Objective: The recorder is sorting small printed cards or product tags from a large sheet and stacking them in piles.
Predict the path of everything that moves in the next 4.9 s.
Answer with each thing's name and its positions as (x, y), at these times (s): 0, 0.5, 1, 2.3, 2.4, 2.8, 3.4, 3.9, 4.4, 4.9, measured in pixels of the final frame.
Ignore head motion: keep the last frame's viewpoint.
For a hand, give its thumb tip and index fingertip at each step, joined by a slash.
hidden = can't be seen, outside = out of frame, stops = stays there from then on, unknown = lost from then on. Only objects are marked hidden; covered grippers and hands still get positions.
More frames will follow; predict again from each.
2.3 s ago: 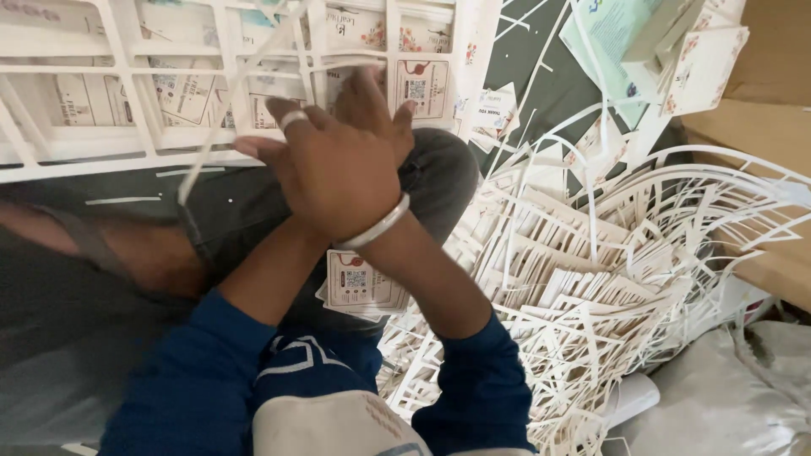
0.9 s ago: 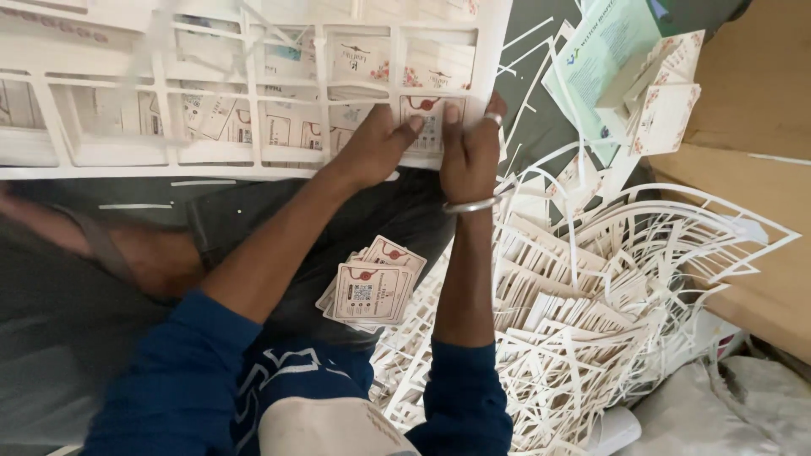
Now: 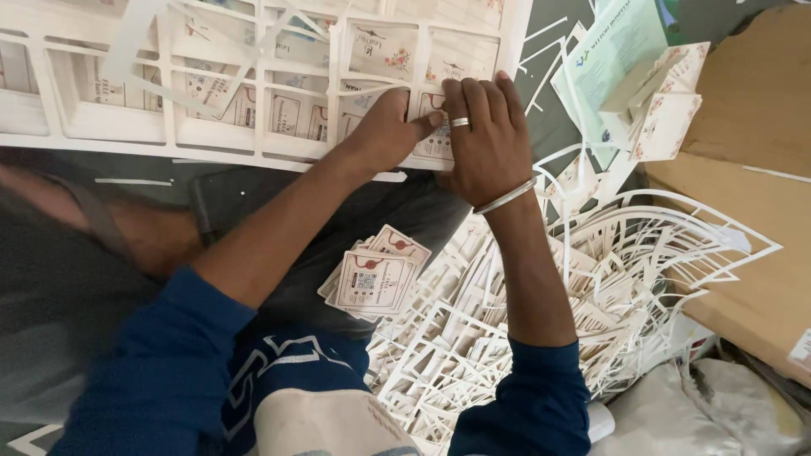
stack of white cut-out paper grids: (260, 70) (260, 80) (271, 69) (273, 55) (274, 53) (273, 69) (248, 100) (192, 107) (213, 67) (242, 90)
thin bunch of QR code cards: (433, 129) (439, 158) (454, 171) (461, 117) (476, 121) (451, 196) (467, 333) (356, 331) stops
left hand: (444, 116)/(440, 113) (435, 153)/(424, 145) (440, 167)/(437, 135) (441, 133)/(419, 100) (460, 123)/(441, 102) (438, 183)/(451, 172) (392, 133)/(397, 156) (140, 117)/(159, 128) unknown
right hand: (445, 167)/(450, 82) (442, 138)/(448, 123) (473, 128)/(472, 131) (470, 103)/(487, 87) (480, 105)/(496, 84) (460, 145)/(461, 150) (505, 302)/(514, 299) (350, 264)/(366, 207) (198, 168)/(187, 105) (337, 235)/(320, 204)

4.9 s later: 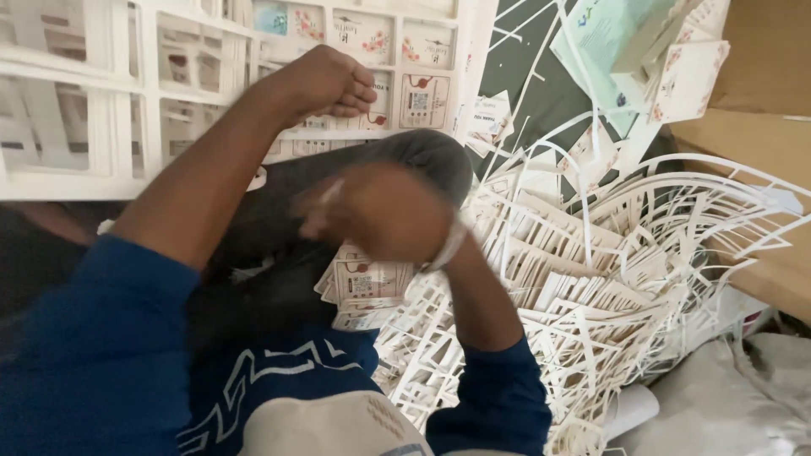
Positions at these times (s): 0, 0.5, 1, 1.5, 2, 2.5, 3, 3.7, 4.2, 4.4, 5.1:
stack of white cut-out paper grids: (215, 82) (219, 77) (215, 79) (215, 81) (213, 91) (217, 88) (215, 90) (223, 109) (240, 136) (187, 100) (214, 103)
small stack of QR code cards: (423, 100) (416, 98) (414, 94) (430, 105) (409, 111) (401, 116) (395, 114) (391, 154) (393, 228) (386, 171) (412, 183)
left hand: (357, 77)/(371, 83) (379, 112)/(390, 87) (401, 115)/(390, 84) (405, 90)/(405, 83) (407, 108)/(401, 103) (408, 103)/(400, 93) (400, 111)/(402, 103) (376, 153)/(378, 120) (372, 173)/(392, 145) (373, 173)/(392, 149) (388, 142)/(408, 139)
right hand: (320, 224)/(300, 193) (415, 102)/(419, 67) (418, 101)/(422, 63) (437, 61)/(429, 36) (474, 71)/(478, 52) (406, 160)/(435, 65) (430, 135)/(470, 48) (461, 114)/(433, 124) (408, 130)/(403, 146) (471, 115)/(457, 119) (411, 190)/(425, 197)

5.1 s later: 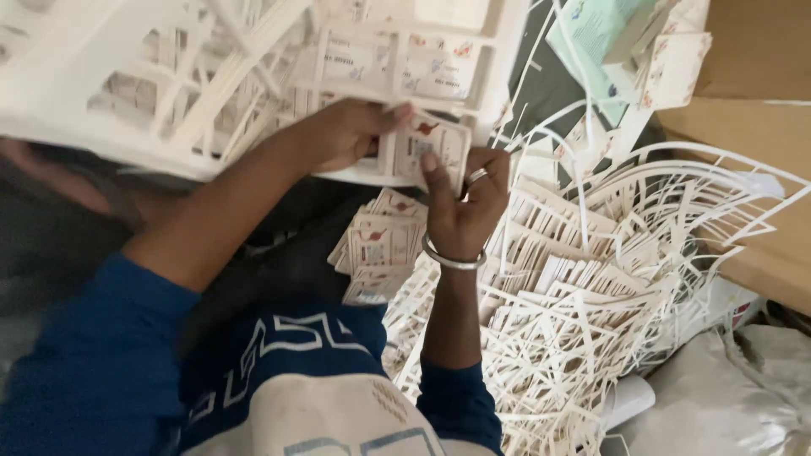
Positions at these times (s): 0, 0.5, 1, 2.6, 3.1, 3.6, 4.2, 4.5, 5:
stack of white cut-out paper grids: (241, 76) (230, 120) (183, 121) outside (98, 194) (571, 263) (608, 373) (601, 352) (601, 352)
pile of QR code cards: (380, 236) (380, 236) (380, 236) (380, 236) (380, 236) (380, 236) (380, 236) (414, 255) (410, 279)
small stack of QR code cards: (428, 149) (426, 281) (404, 256) (404, 256) (404, 256) (404, 256) (404, 256) (421, 271) hidden
left hand: (403, 116)/(421, 118) (398, 79)/(397, 117) (376, 171)/(338, 145) outside outside (487, 270)/(511, 187) (475, 218)/(487, 188) (390, 290)/(371, 217) (390, 309)/(386, 242)
right hand: (425, 160)/(439, 168) (446, 284)/(454, 274) (529, 119)/(431, 101) (505, 6)/outside unknown

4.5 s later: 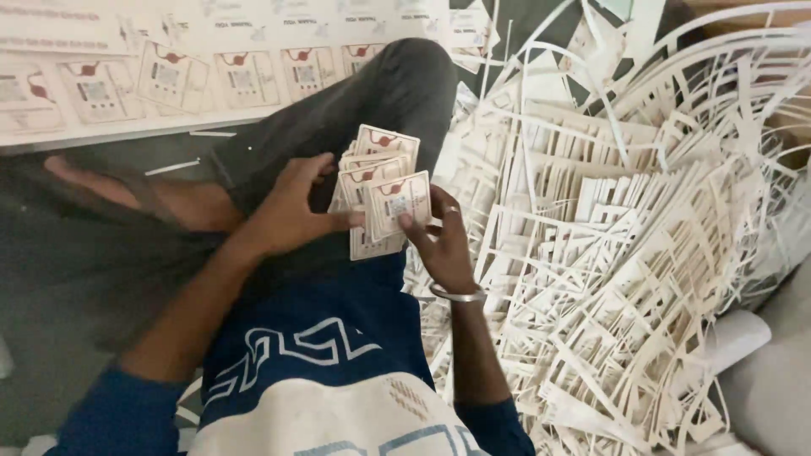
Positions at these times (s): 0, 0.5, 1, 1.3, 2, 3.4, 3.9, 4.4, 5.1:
pile of QR code cards: (378, 184) (380, 208) outside outside outside outside hidden hidden hidden
left hand: (356, 224)/(326, 156) (365, 247)/(342, 175) (215, 22)/outside outside outside outside outside outside outside
right hand: (404, 218)/(430, 185) (365, 235)/(387, 193) (212, 20)/outside outside outside outside outside outside (123, 95)/(112, 32)

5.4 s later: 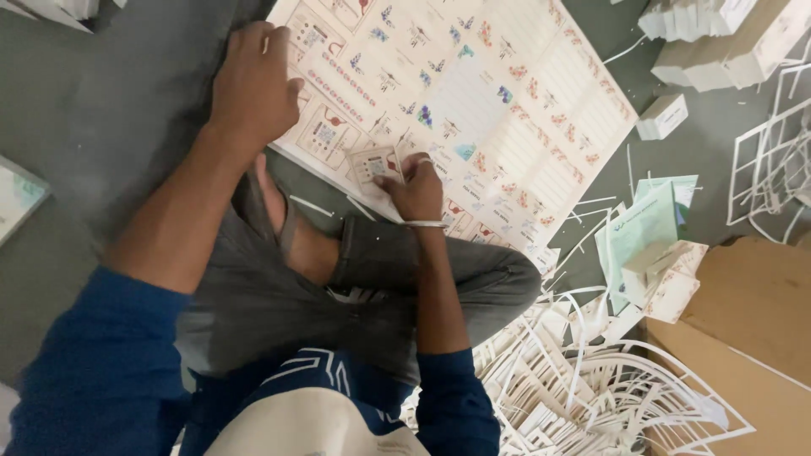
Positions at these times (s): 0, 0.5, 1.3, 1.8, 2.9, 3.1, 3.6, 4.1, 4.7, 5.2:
single QR code card: (375, 168) outside hidden hidden hidden hidden hidden hidden hidden hidden
long floral paper tag: (332, 84) (332, 84) (332, 84) (332, 84) (332, 84) (332, 84) (332, 84) (336, 107) (501, 72) outside
stack of large printed card sheets: (444, 101) (444, 101) (448, 111) (458, 115) (452, 127) (450, 109) (450, 99) stops
left hand: (297, 87)/(284, 35) (287, 83)/(250, 24) (275, 56)/(268, 46) (286, 76)/(278, 69) (300, 93)/(292, 80) (296, 83)/(286, 74) (275, 59)/(269, 26) (288, 95)/(300, 68) (445, 126)/(440, 135) outside/(721, 15)
right hand: (378, 180)/(408, 168) outside (535, 264)/(540, 258) (533, 275)/(540, 266) (522, 280)/(531, 265) (543, 279)/(544, 271) (350, 144)/(361, 117) (354, 126)/(369, 111) (514, 94)/(514, 92) (619, 118)/(612, 113)

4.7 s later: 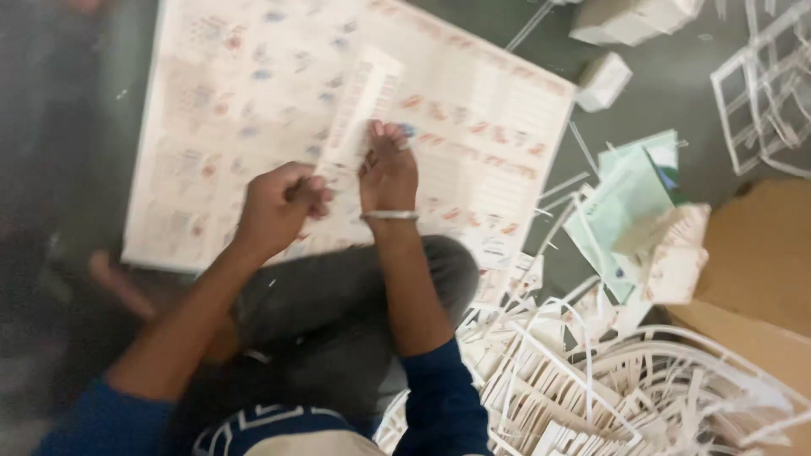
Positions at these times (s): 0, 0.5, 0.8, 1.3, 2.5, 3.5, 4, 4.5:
long floral paper tag: (359, 114) outside hidden hidden hidden hidden hidden hidden
stack of large printed card sheets: (342, 146) (342, 146) (342, 146) (342, 146) (329, 123) (318, 116) (307, 112) (313, 112)
left hand: (322, 183)/(325, 190) outside outside (336, 32)/(343, 15) outside (22, 164)/(34, 147) (94, 154)/(103, 148) (173, 179)/(184, 198)
right hand: (381, 129)/(382, 126) (494, 115)/(486, 112) (483, 119)/(478, 120) (450, 107)/(443, 109) (151, 259)/(134, 243) (164, 257)/(127, 232) (167, 249)/(137, 223) (170, 250)/(148, 222)

